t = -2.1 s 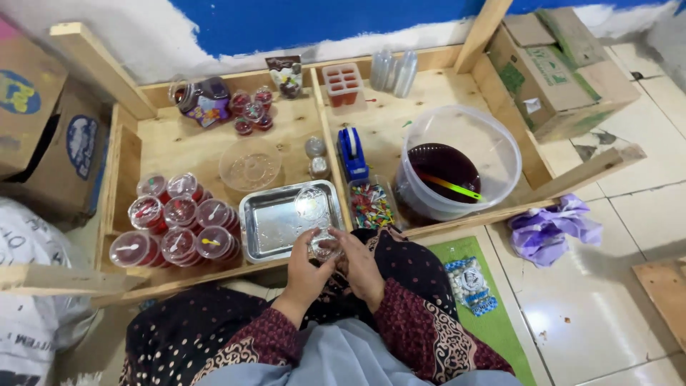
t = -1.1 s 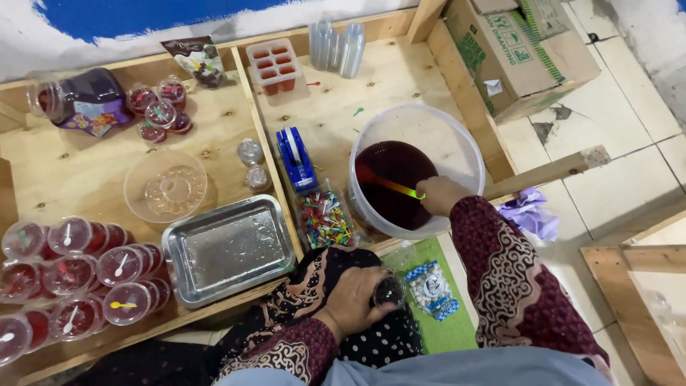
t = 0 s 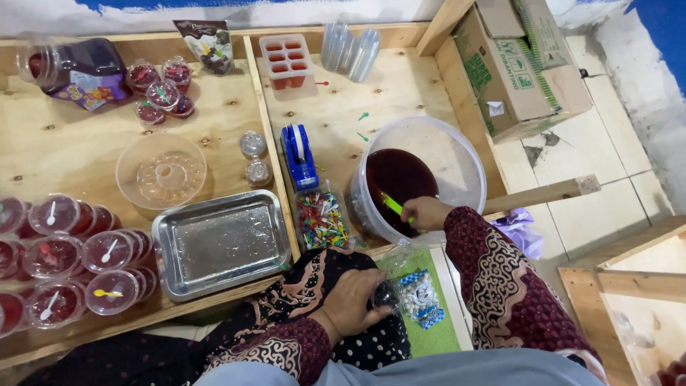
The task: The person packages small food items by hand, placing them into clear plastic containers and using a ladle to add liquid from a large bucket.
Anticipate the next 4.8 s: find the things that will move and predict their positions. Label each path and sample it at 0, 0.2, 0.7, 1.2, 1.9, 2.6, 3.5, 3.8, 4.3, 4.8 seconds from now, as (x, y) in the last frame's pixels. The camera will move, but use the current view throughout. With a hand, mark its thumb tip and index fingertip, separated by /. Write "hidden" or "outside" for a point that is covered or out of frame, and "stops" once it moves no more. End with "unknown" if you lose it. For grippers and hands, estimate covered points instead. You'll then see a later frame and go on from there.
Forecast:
small clear plastic cup with hinged lid: (386, 294) (388, 296) (398, 241) (423, 194) (424, 197) (344, 273) (270, 329) (302, 313) (380, 229) (416, 210)
green plastic ladle: (390, 203) (392, 187) (416, 188) (392, 166) (416, 179) (426, 197) (443, 244) (442, 245) (475, 245) (489, 248)
left hand: (388, 309)/(384, 275) (388, 310)/(387, 277) (410, 258)/(392, 218) (425, 204)/(417, 170) (423, 212)/(423, 175) (360, 293)/(338, 247) (276, 355)/(267, 307) (306, 336)/(300, 291) (391, 252)/(377, 210) (420, 233)/(404, 192)
right hand: (417, 227)/(406, 221) (420, 197)/(415, 194) (434, 204)/(432, 207) (416, 186)/(417, 188) (443, 204)/(443, 192) (469, 205)/(463, 202) (469, 290)/(467, 280) (469, 291)/(466, 281) (506, 303)/(503, 293) (504, 330)/(514, 326)

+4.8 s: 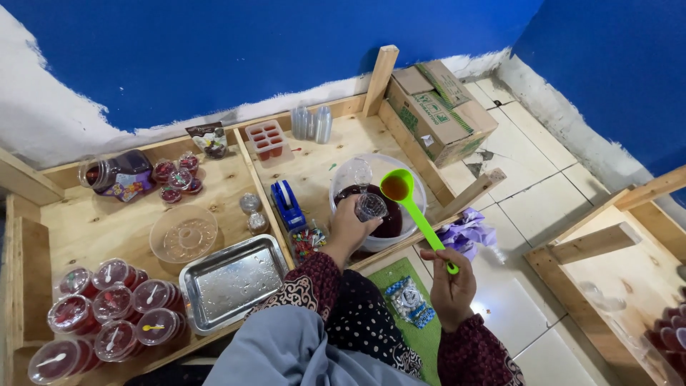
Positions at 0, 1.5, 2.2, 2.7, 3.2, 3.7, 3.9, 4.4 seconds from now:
small clear plastic cup with hinged lid: (371, 208) (364, 209) (358, 218) (354, 221) (360, 223) (359, 223) (360, 224) (351, 229)
green plastic ladle: (414, 211) (403, 201) (389, 217) (409, 212) (405, 222) (401, 227) (401, 229) (384, 237)
left hand: (377, 222)/(360, 198) (379, 221)/(357, 199) (373, 232)/(353, 208) (367, 232)/(348, 211) (372, 234)/(353, 214) (375, 236)/(356, 216) (373, 235)/(354, 215) (364, 243)/(349, 219)
right hand: (437, 261)/(439, 253) (418, 226)/(416, 223) (401, 220)/(400, 216) (447, 235)/(440, 231) (445, 256)/(438, 253) (435, 267)/(431, 269) (434, 275)/(431, 274) (414, 292)/(411, 290)

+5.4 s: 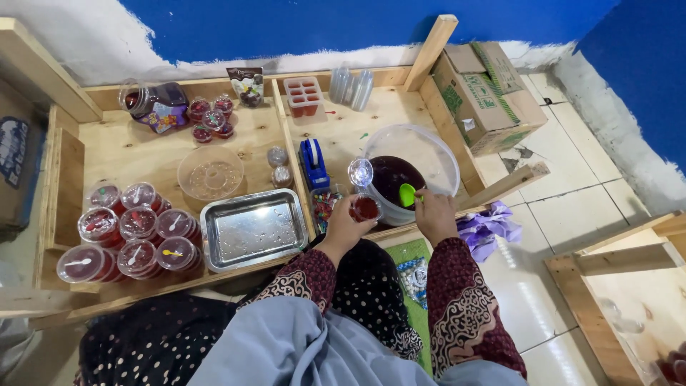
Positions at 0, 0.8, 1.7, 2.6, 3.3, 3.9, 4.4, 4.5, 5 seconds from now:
small clear plastic cup with hinged lid: (364, 209) (364, 209) (372, 207) (353, 226) (318, 254) (275, 250) (264, 244) (261, 243) (263, 233)
green plastic ladle: (411, 195) (428, 200) (416, 214) (408, 202) (382, 191) stops
left hand: (377, 225)/(359, 199) (379, 223)/(361, 200) (382, 222)/(369, 196) (367, 241)/(350, 212) (331, 270)/(318, 239) (291, 262)/(275, 237) (275, 261)/(261, 235) (267, 245)/(259, 235) (261, 233)/(257, 229)
right hand: (416, 200)/(419, 194) (467, 234)/(461, 227) (456, 267)/(455, 264) (415, 202)/(418, 198) (338, 210)/(336, 199) (286, 244)/(292, 231) (266, 241)/(273, 229) (267, 239)/(273, 229) (265, 230)/(269, 224)

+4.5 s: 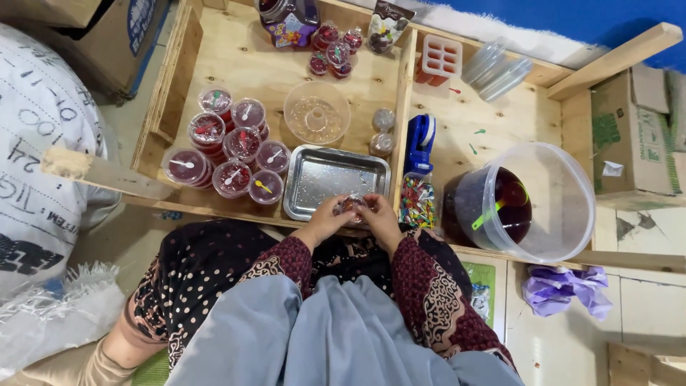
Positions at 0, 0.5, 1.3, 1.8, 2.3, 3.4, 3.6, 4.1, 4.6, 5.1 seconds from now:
small clear plastic cup with hinged lid: (350, 209) (348, 197) stops
tiny red plastic spoon: hidden hidden hidden hidden hidden hidden hidden hidden (416, 206) (390, 223)
left hand: (356, 215)/(349, 199) (345, 194)/(341, 187) (343, 192)/(347, 188) (341, 194)/(345, 191) (341, 196)/(346, 193) (407, 242)/(404, 232) (404, 240)/(403, 233) (404, 240)/(403, 233) (400, 245)/(398, 239) (390, 236)/(385, 224)
right hand: (357, 208)/(364, 198) (350, 193)/(356, 188) (352, 195)/(352, 183) (350, 195)/(353, 184) (351, 195)/(353, 186) (417, 212)/(415, 209) (412, 208)/(411, 205) (412, 202)/(412, 202) (414, 211)/(413, 206) (396, 218)/(399, 214)

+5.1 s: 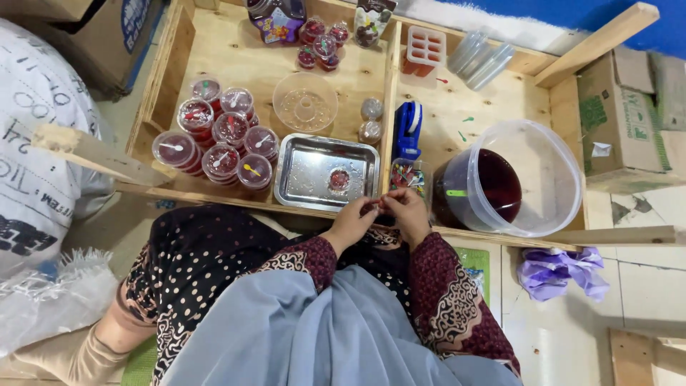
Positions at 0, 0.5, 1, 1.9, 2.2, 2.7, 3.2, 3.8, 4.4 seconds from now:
tiny red plastic spoon: (381, 200) (346, 216) (342, 198) (343, 170) stops
left hand: (381, 213)/(376, 203) (345, 219)/(345, 212) (339, 198)/(338, 192) (338, 191)/(332, 173) (337, 192)/(331, 175) (337, 195)/(332, 175) (337, 194)/(331, 176) (392, 195)/(397, 177) (356, 202)/(362, 187)
right hand: (387, 197)/(391, 193) (353, 221)/(350, 214) (348, 204)/(349, 199) (346, 176)/(350, 177) (347, 174)/(348, 174) (376, 162)/(376, 159) (420, 149)/(423, 148) (418, 143)/(416, 145) (413, 154)/(413, 157)

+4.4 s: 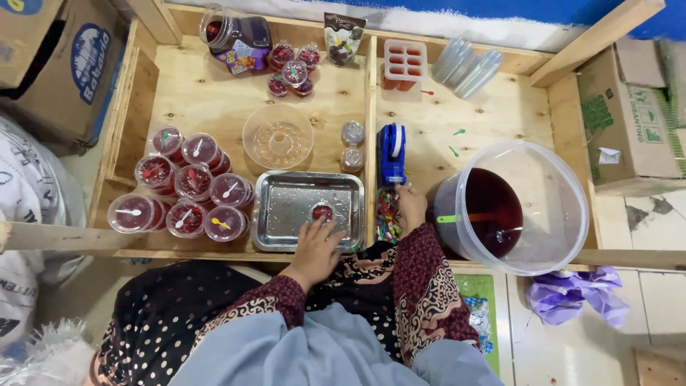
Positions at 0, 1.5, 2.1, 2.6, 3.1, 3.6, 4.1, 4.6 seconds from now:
left hand: (339, 252)/(345, 233) (316, 230)/(314, 218) (321, 228)/(321, 223) (312, 223)/(313, 210) (311, 226)/(318, 214) (306, 228)/(319, 214) (315, 229)/(322, 215) (314, 227)/(321, 211)
right hand: (399, 187)/(400, 190) (337, 220)/(335, 218) (329, 229)/(327, 225) (342, 218)/(344, 217) (336, 215)/(339, 215) stops

